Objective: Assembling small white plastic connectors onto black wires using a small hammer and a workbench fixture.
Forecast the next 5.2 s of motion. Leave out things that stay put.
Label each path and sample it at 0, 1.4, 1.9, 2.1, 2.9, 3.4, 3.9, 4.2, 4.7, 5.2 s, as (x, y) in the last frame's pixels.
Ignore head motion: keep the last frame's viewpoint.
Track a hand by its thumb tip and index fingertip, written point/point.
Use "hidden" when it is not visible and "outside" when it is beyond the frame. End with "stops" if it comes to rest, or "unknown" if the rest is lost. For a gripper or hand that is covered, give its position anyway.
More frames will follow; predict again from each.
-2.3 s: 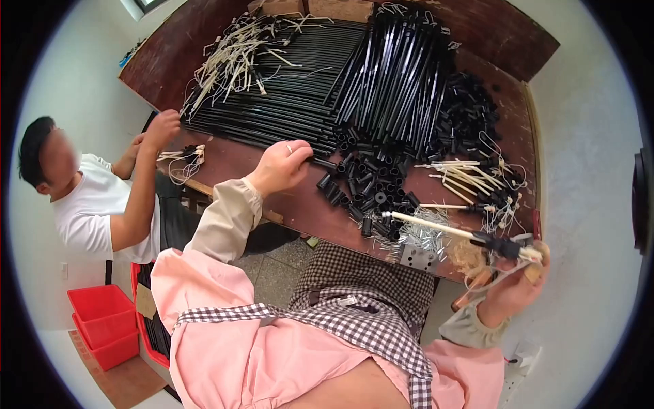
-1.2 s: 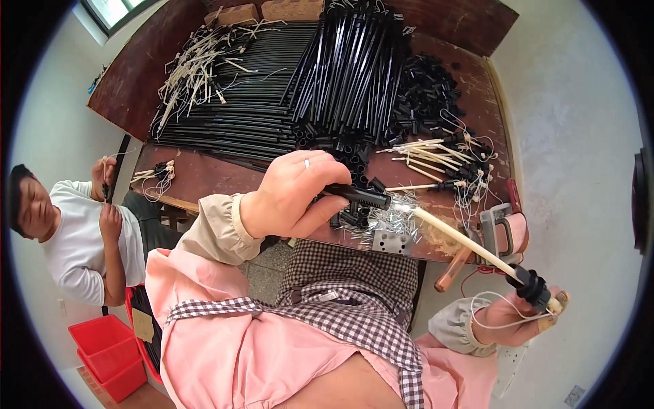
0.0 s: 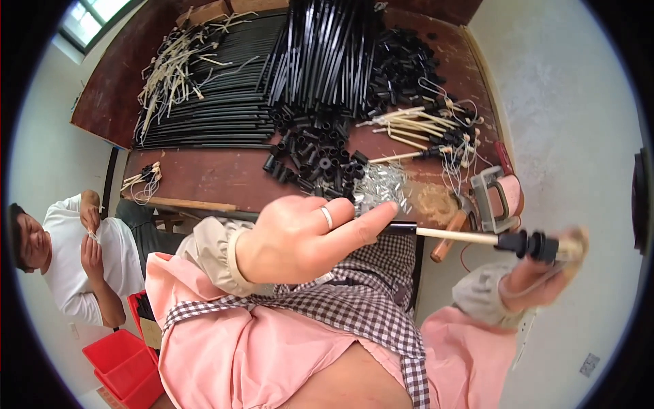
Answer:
claw hammer with wooden handle: (452, 229) (452, 229) (452, 229) (452, 229) (452, 229) (452, 229) (446, 251) (449, 217) (433, 201) (433, 201)
long black tube: (286, 220) (285, 260) (314, 276) (314, 262) (294, 237) (298, 239) (295, 232) (298, 231) (360, 187) (303, 34)
cream rod insert with black collar and cord: (490, 240) (364, 208) hidden hidden hidden hidden hidden hidden (434, 108) hidden
black plastic end cap: hidden (376, 152) (420, 240) (399, 230) (390, 211) (385, 213) (384, 215) (388, 212) hidden hidden
left hand: (352, 237)/(381, 210) (321, 246)/(317, 240) (356, 282)/(346, 278) (355, 262)/(341, 263) (344, 230)/(333, 227) (344, 234)/(333, 231) (341, 228)/(329, 223) (340, 233)/(333, 224) (291, 254)/(295, 253) (301, 74)/(293, 71)
right hand: (551, 249)/(573, 237) (374, 157)/(374, 145) (401, 232)/(400, 224) (393, 220)/(394, 215) (400, 212)/(397, 206) (410, 218)/(412, 191) (424, 268)/(438, 235) (439, 250)/(442, 234) (443, 141)/(446, 125) (437, 174)/(437, 152)

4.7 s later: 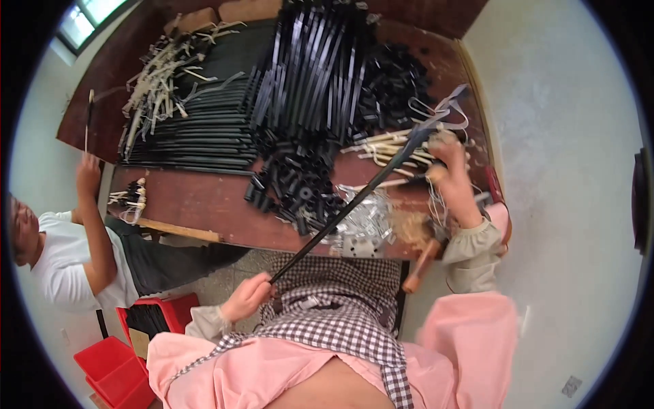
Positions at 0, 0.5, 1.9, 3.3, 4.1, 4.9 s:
long black tube: (342, 215) (287, 49) hidden hidden hidden hidden
long black tube: hidden hidden (225, 238) (271, 294) (264, 287) (276, 289)
cream rod insert with black collar and cord: (404, 181) (404, 188) (304, 287) (354, 269) (342, 238) hidden
black plastic end cap: hidden hidden hidden hidden (347, 201) (358, 244)
left hand: (274, 283)/(278, 280) (283, 92)/(275, 89) (283, 243)/(292, 227) (340, 287)/(348, 258) (293, 277)/(290, 270) (309, 279)/(298, 279)
right hand: (429, 171)/(434, 153) (421, 207)/(422, 184) (352, 311)/(339, 301) (366, 270)/(363, 258) (341, 203)/(344, 187) (349, 215)/(344, 214)

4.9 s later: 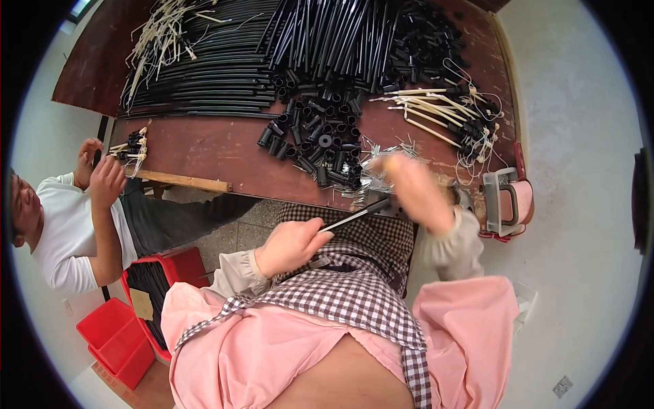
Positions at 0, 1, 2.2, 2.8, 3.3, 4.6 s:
claw hammer with wooden handle: (461, 198) (461, 198) (468, 280) (461, 234) stops
long black tube: (289, 245) (288, 228) (293, 216) (353, 250) (338, 8) hidden
cream rod insert with black collar and cord: hidden hidden hidden (452, 141) (471, 149) (361, 234)
black plastic end cap: (383, 203) (394, 200) (395, 201) (423, 215) hidden hidden
left hand: (327, 237)/(314, 236) (344, 222)/(332, 219) (344, 212)/(331, 207) (350, 244)/(365, 232) (324, 57)/(319, 50) (349, 247)/(354, 240)
right hand: (382, 170)/(375, 168) (404, 202)/(406, 199) (437, 281)/(451, 255) (412, 217)/(418, 186) (480, 152)/(474, 140) (382, 237)/(379, 219)

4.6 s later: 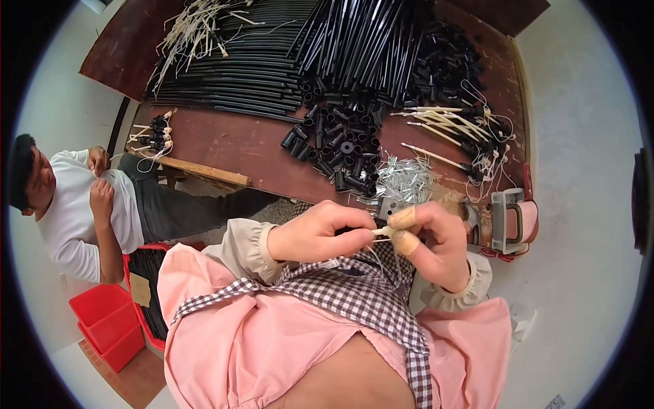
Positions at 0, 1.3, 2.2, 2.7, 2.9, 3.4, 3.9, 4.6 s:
long black tube: hidden (260, 115) (290, 206) (295, 235) (295, 239) (294, 242) (296, 243) (306, 240)
cream rod insert with black collar and cord: (376, 233) (455, 189) (517, 249) (504, 248) (489, 258) (502, 256) (489, 268) (412, 227)
left hand: (363, 248)/(367, 242) (295, 130)/(314, 108) (342, 219)/(376, 181) (350, 239)/(379, 208) (350, 243)/(378, 212) (346, 246)/(375, 218) (355, 245)/(383, 217) (382, 244)/(402, 214)
right hand: (394, 239)/(394, 221) (548, 257)/(544, 231) (571, 328)/(584, 304) (568, 331)/(584, 302) (567, 330)/(573, 310) (570, 344)/(584, 309) (573, 333)/(576, 310) (430, 230)/(426, 215)

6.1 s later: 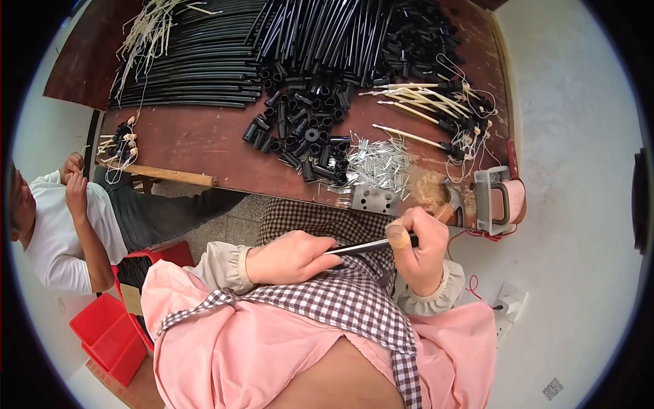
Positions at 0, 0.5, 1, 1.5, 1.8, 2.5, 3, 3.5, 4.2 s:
claw hammer with wooden handle: (447, 211) (447, 211) (447, 211) (447, 211) (441, 224) (446, 214) (451, 237) stops
long black tube: (289, 262) (274, 229) (274, 222) (278, 223) (279, 212) (320, 247) (341, 84) hidden hidden
cream rod insert with black collar and cord: hidden hidden hidden hidden hidden (414, 225) outside hidden hidden
cream rod insert with black collar and cord: (429, 143) (429, 143) (429, 143) (429, 143) (429, 143) (429, 143) (443, 148) (405, 159) (357, 215)
black plastic end cap: (411, 240) (377, 204) (381, 199) (381, 195) (382, 198) hidden hidden hidden hidden
left hand: (333, 261)/(324, 255) (326, 224)/(313, 219) (330, 218)/(319, 214) (330, 217)/(317, 212) (328, 210)/(317, 203) (342, 240)/(351, 230) (293, 172)/(301, 176) (363, 43)/(350, 14) (348, 230)/(363, 205)
right hand: (386, 231)/(390, 218) (403, 168)/(405, 161) (399, 199)/(399, 195) (418, 204)/(440, 166) (420, 243)/(441, 221) (424, 220)/(442, 194) (460, 161)/(465, 143) (437, 188)/(446, 159) (397, 231)/(399, 203)

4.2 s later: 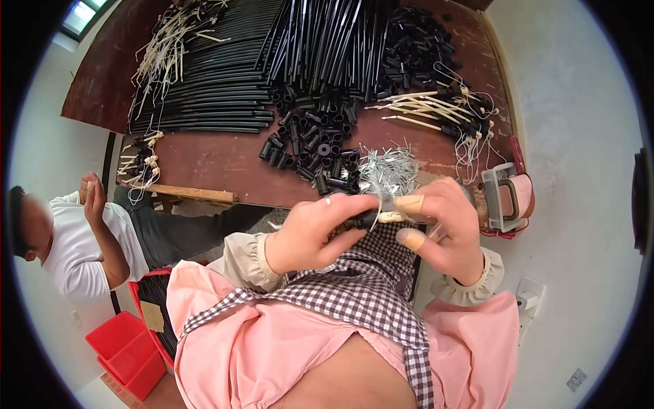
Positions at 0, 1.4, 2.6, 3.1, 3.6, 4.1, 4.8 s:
long black tube: hidden hidden (193, 127) (207, 122) (294, 171) (311, 254) (280, 258)
cream rod insert with black collar and cord: (368, 218) (349, 241) (371, 219) (426, 174) (469, 219) (398, 223) (352, 206)
left hand: (360, 231)/(372, 206) (352, 250)/(371, 238) (235, 129)/(237, 120) (261, 124)/(260, 115) (350, 205)/(393, 184) (377, 244)/(394, 209) (315, 245)/(315, 238)
right hand: (404, 226)/(403, 200) (405, 218)/(400, 212) (431, 232)/(442, 210) (529, 215)/(522, 189) (528, 237)/(532, 216) (410, 217)/(408, 206) (362, 164)/(358, 151)

